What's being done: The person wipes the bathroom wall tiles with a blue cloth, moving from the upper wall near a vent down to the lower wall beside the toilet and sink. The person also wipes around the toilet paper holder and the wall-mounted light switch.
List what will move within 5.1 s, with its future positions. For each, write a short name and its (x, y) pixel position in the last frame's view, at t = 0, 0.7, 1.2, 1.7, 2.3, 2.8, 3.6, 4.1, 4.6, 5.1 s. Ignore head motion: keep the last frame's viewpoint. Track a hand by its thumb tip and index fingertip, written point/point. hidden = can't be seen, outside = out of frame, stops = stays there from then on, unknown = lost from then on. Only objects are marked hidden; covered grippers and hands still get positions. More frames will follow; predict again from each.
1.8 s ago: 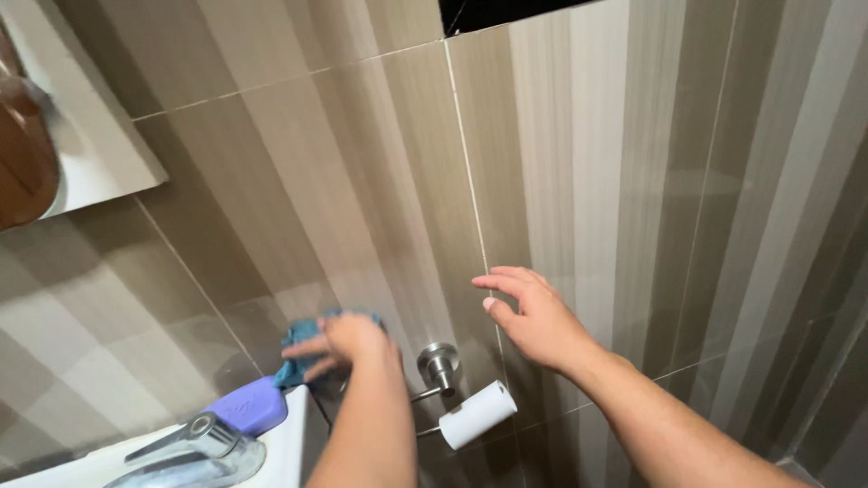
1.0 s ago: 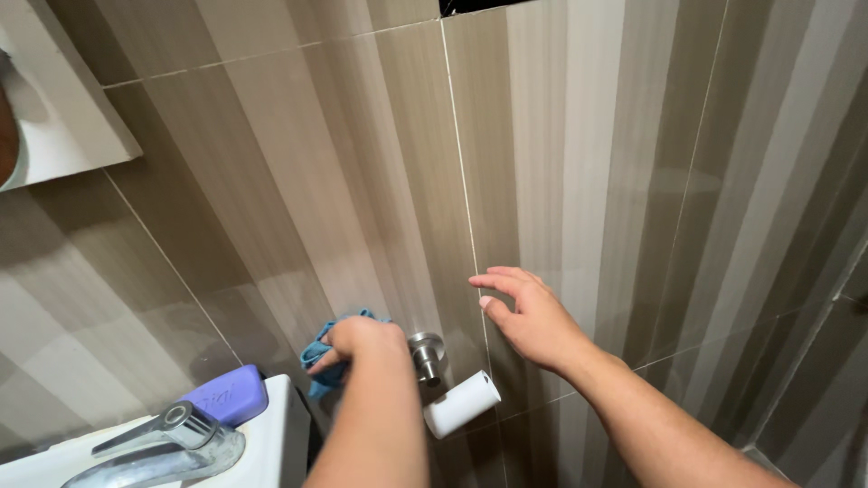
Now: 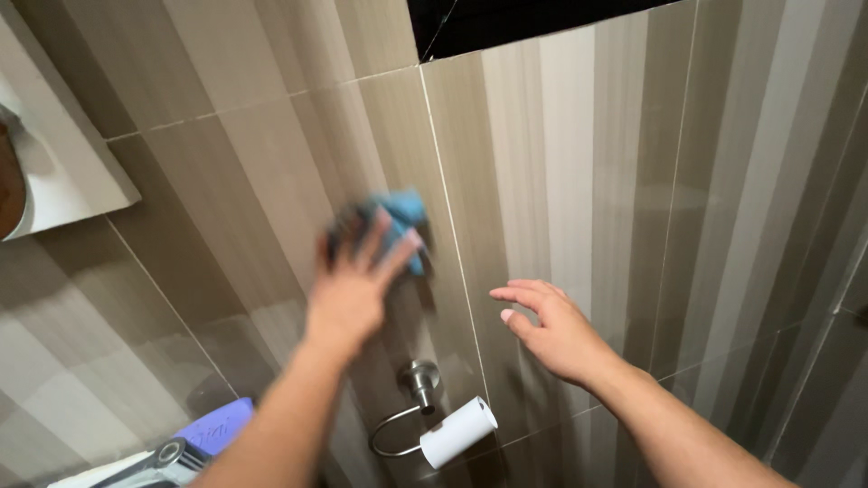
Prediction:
blue cleaning cloth: (382, 230) (294, 150) (290, 62) outside outside outside outside (436, 266) (482, 173) (522, 240)
left hand: (369, 285)/(412, 238) (306, 203)/(318, 124) (341, 127)/(364, 62) outside outside outside (320, 17)/outside (436, 312)/(474, 269) (477, 222)/(522, 181) (494, 277)/(522, 252)
right hand: (504, 315)/(492, 294) (512, 306)/(497, 284) (450, 278)/(430, 250) (447, 260)/(426, 228) (440, 261)/(423, 230) (438, 270)/(419, 239) (473, 303)/(450, 284) (518, 313)/(496, 293) (555, 331)/(544, 311) (507, 329)/(536, 265)

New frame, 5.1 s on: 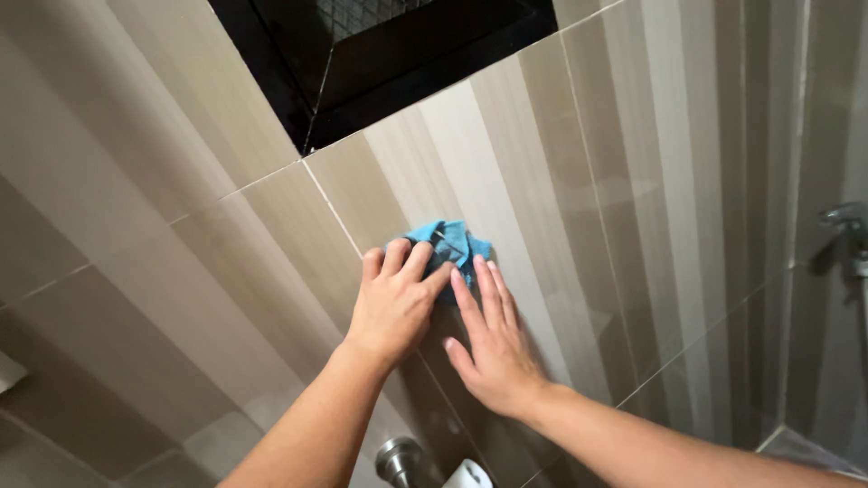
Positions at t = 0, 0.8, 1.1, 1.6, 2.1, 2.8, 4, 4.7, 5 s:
blue cleaning cloth: (445, 253) (537, 270) (575, 304) (623, 261) (560, 191) (591, 174) (652, 225) (640, 297) (612, 181)
left hand: (426, 295)/(448, 265) (403, 284)/(422, 244) (409, 284)/(425, 251) (409, 277)/(424, 247) (477, 265)/(501, 232) (502, 232)/(522, 201) (511, 236)/(532, 206) (577, 207)/(594, 174) (587, 206)/(605, 169)
right hand: (451, 344)/(461, 275) (528, 309)/(538, 264) (548, 318)/(578, 285) (596, 272)/(637, 248) (538, 232)/(557, 193) (563, 226)/(584, 179) (623, 235)/(666, 201) (625, 280)/(650, 273) (581, 219)/(599, 178)

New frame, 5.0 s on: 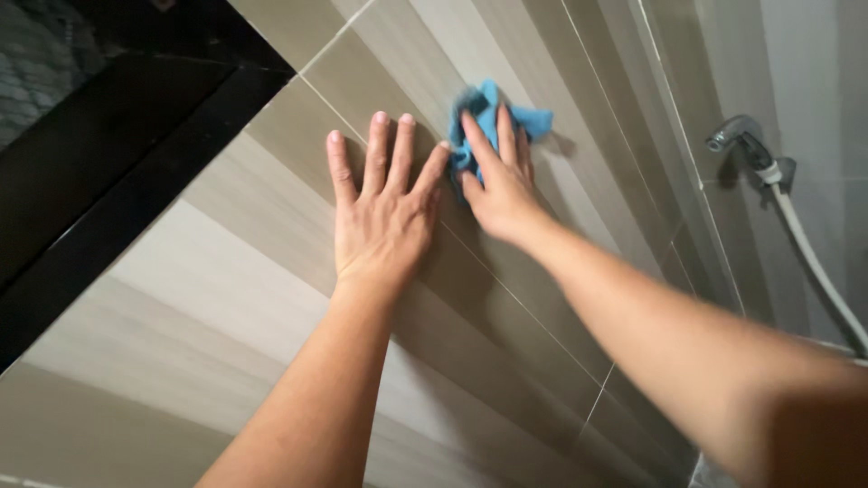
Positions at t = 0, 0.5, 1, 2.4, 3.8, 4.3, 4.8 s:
blue cleaning cloth: (491, 129) (581, 265) (538, 125) (521, 195) (591, 257) (523, 246) (611, 346)
left hand: (435, 193)/(443, 141) (422, 194)/(425, 144) (428, 195)/(435, 148) (448, 223)/(452, 183) (433, 247)/(433, 211) (433, 264)/(433, 229) (496, 219)/(508, 187)
right hand: (470, 184)/(475, 129) (566, 254)/(590, 238) (518, 150)/(528, 113) (498, 227)/(505, 198) (581, 249)/(593, 245) (506, 272)/(512, 246) (595, 344)/(618, 339)

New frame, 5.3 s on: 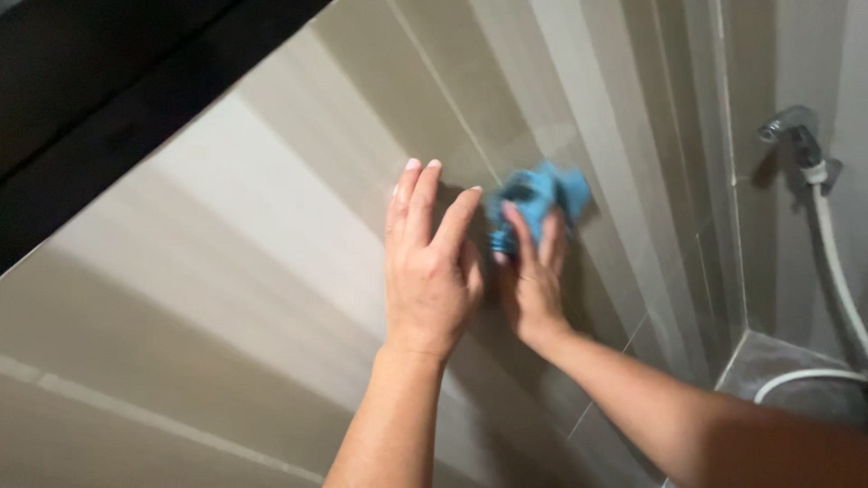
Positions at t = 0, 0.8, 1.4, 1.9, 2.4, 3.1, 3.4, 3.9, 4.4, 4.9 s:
blue cleaning cloth: (537, 203) (477, 286) (339, 319) (123, 388) outside outside outside (248, 446) (266, 417) (288, 435)
left hand: (454, 240)/(472, 191) (293, 391)/(293, 346) outside outside outside outside outside outside outside outside
right hand: (497, 257)/(513, 207) (444, 318)/(452, 264) (326, 405)/(295, 351) (156, 484)/(78, 434) outside outside outside (293, 455)/(248, 459) (300, 413)/(260, 420) (322, 434)/(270, 419)

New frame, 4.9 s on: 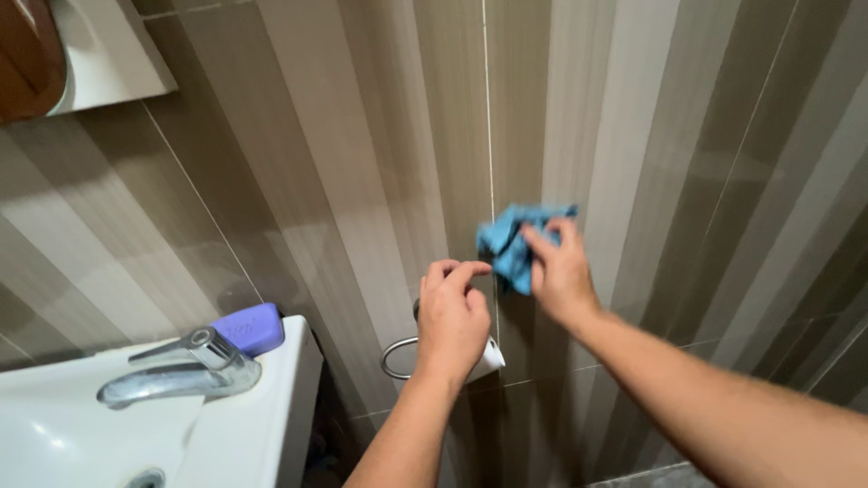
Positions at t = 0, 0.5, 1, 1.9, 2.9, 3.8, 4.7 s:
blue cleaning cloth: (522, 243) (534, 277) (500, 226) (522, 278) (564, 241) (678, 238) (581, 235)
left hand: (471, 294)/(485, 269) (461, 313)/(473, 289) (420, 315)/(430, 288) (445, 335)/(456, 313) (537, 328)/(548, 315) (543, 283)/(550, 256) (550, 289)/(557, 269)
right hand: (540, 255)/(522, 226) (545, 287)/(528, 260) (492, 248)/(494, 220) (519, 286)/(523, 263) (534, 260)/(560, 231) (644, 235)/(689, 224) (561, 266)/(575, 234)

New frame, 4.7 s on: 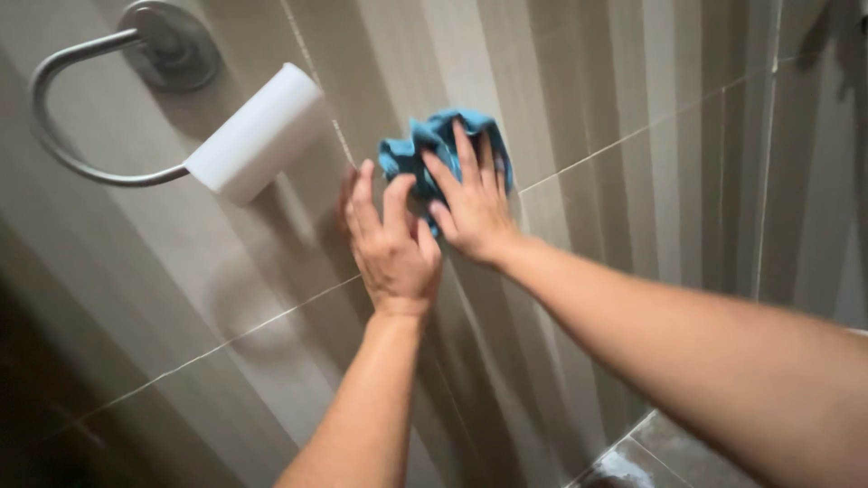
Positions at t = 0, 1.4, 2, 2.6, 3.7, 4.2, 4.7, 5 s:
blue cleaning cloth: (446, 159) (512, 236) (554, 275) (556, 229) (563, 187) (594, 319) (557, 213) (579, 304)
left hand: (414, 218)/(408, 179) (448, 265)/(447, 219) (439, 234)/(445, 186) (437, 227)/(441, 182) (443, 225)/(444, 183) (444, 233)/(448, 191) (473, 242)/(477, 201) (468, 241)/(470, 199)
right hand: (440, 210)/(437, 159) (468, 268)/(499, 226) (518, 272)/(555, 254) (521, 241)/(552, 212) (536, 209)/(555, 173) (574, 292)/(599, 292) (526, 216)/(546, 191) (564, 277)/(584, 273)

